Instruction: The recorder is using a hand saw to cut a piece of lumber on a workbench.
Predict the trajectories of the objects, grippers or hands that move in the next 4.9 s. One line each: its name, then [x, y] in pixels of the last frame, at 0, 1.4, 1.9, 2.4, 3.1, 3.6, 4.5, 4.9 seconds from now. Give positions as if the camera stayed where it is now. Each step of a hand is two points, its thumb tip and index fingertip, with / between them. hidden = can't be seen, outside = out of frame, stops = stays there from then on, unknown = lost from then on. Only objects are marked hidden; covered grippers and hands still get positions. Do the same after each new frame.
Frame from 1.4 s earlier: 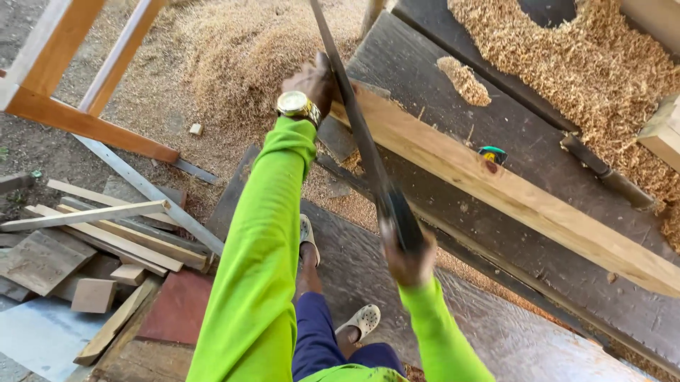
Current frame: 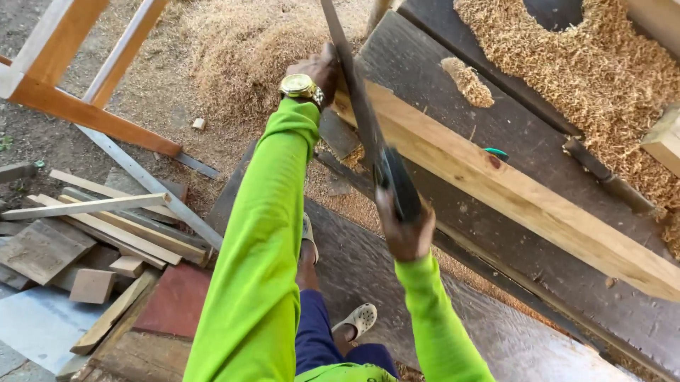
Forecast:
hand saw with black handle: [364, 117] [363, 129] [374, 167] [346, 70] [367, 145] [367, 132] [365, 130] [368, 141]
right hand: [381, 198]/[383, 200] [380, 211]/[384, 203] [396, 265]/[398, 258] [361, 138]/[365, 139] [390, 241]/[393, 230] [381, 225]/[383, 228] [384, 225]/[385, 221] [391, 242]/[393, 233]

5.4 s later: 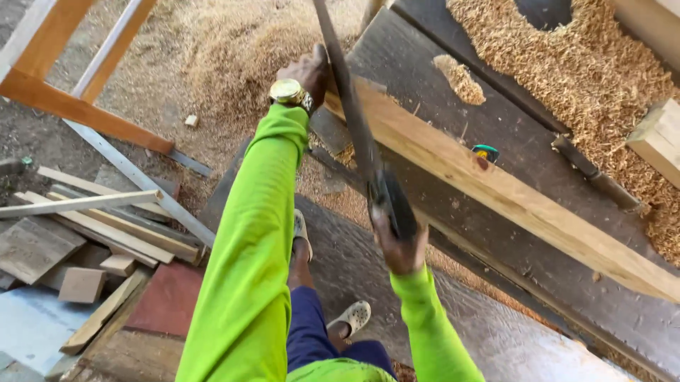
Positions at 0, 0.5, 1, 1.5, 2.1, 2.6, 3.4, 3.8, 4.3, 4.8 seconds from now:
hand saw with black handle: [358, 127] [353, 119] [359, 141] [342, 88] [377, 199] [343, 76] [339, 66] [371, 181] [337, 68] [372, 185]
left hand: [315, 71]/[313, 58] [313, 71]/[310, 47] [315, 76]/[314, 54] [313, 72]/[311, 51] [315, 76]/[314, 59] [312, 76]/[316, 51] [310, 67]/[317, 42] [308, 74]/[312, 48] stops
right hand: [376, 215]/[376, 214] [378, 207]/[382, 190] [381, 236]/[380, 233] [360, 168]/[362, 162] [400, 295]/[400, 286] [358, 155]/[362, 154] [354, 139]/[356, 141] [398, 294]/[400, 291] [350, 136]/[355, 140] [396, 293]/[397, 287]

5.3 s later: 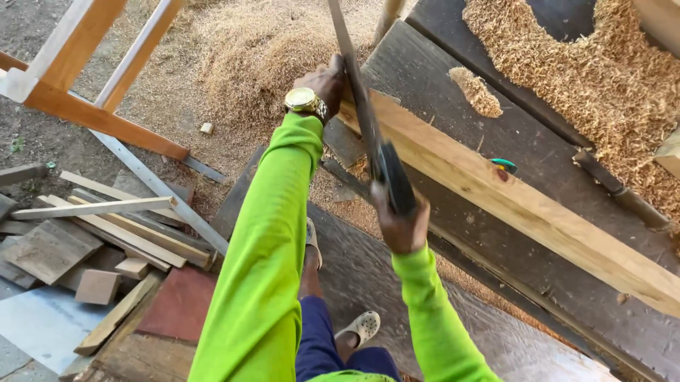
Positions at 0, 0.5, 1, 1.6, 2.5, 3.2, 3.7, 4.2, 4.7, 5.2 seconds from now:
hand saw with black handle: [365, 115] [374, 149] [372, 135] [355, 76] [355, 76] [389, 201] [352, 63] [390, 201] [354, 64] [386, 190]
left hand: [327, 83]/[331, 55] [326, 81]/[327, 51] [328, 79]/[328, 59] [315, 73]/[325, 55] [327, 76]/[327, 55] stops
right hand: [376, 188]/[377, 181] [394, 244]/[397, 233] [389, 228]/[390, 224] [368, 148]/[369, 142] [371, 151]/[374, 137] [412, 314]/[414, 304] [365, 138]/[367, 146] [412, 308]/[411, 299] [370, 141]/[372, 150] [410, 297]/[408, 294]

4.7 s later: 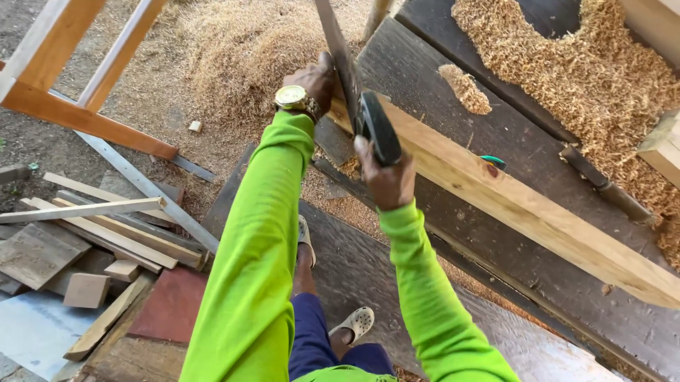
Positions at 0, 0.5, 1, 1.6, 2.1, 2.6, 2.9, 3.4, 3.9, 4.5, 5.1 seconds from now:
hand saw with black handle: [345, 72] [379, 195] [343, 95] [342, 94] [339, 89] [375, 205] [366, 175] [350, 127] [369, 182] [363, 172] [342, 102]
left hand: [319, 85]/[319, 65] [317, 82]/[319, 65] [319, 93]/[318, 60] [323, 66]/[315, 69] [321, 57]/[312, 60] stops
right hand: [362, 148]/[365, 157] [404, 301]/[402, 299] [355, 161]/[359, 170] [352, 172]/[361, 171] [357, 163]/[362, 148] [398, 317]/[403, 316] [388, 276]/[392, 270] [362, 202]/[369, 203] [389, 283]/[394, 271] [381, 260]/[384, 251] [358, 175]/[362, 175]

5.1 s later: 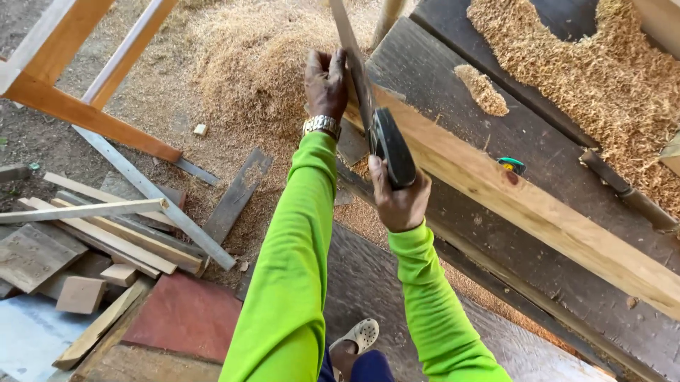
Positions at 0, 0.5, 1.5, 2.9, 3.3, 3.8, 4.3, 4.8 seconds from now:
hand saw with black handle: [361, 90] [392, 206] [393, 211] [367, 108] [391, 201] [360, 95] [387, 194] [366, 119]
right hand: [376, 169]/[381, 169] [420, 335]/[421, 331] [415, 335]/[418, 332] [377, 187]/[385, 198] [415, 325]/[415, 321] [370, 170]/[377, 179] [410, 309]/[409, 300] [373, 185]/[380, 190]

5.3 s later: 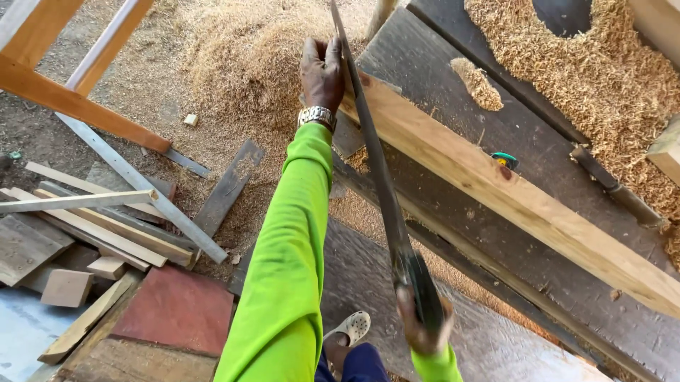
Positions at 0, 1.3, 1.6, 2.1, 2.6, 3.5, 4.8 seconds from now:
hand saw with black handle: [379, 175] [354, 62] [380, 173] [358, 81] [386, 198] [383, 191] [360, 92]
right hand: [409, 284]/[403, 274] [369, 146]/[373, 156] [399, 277]/[401, 275] [371, 156]/[373, 157] [409, 313]/[410, 310] [404, 305]/[407, 304] [374, 173]/[378, 158]

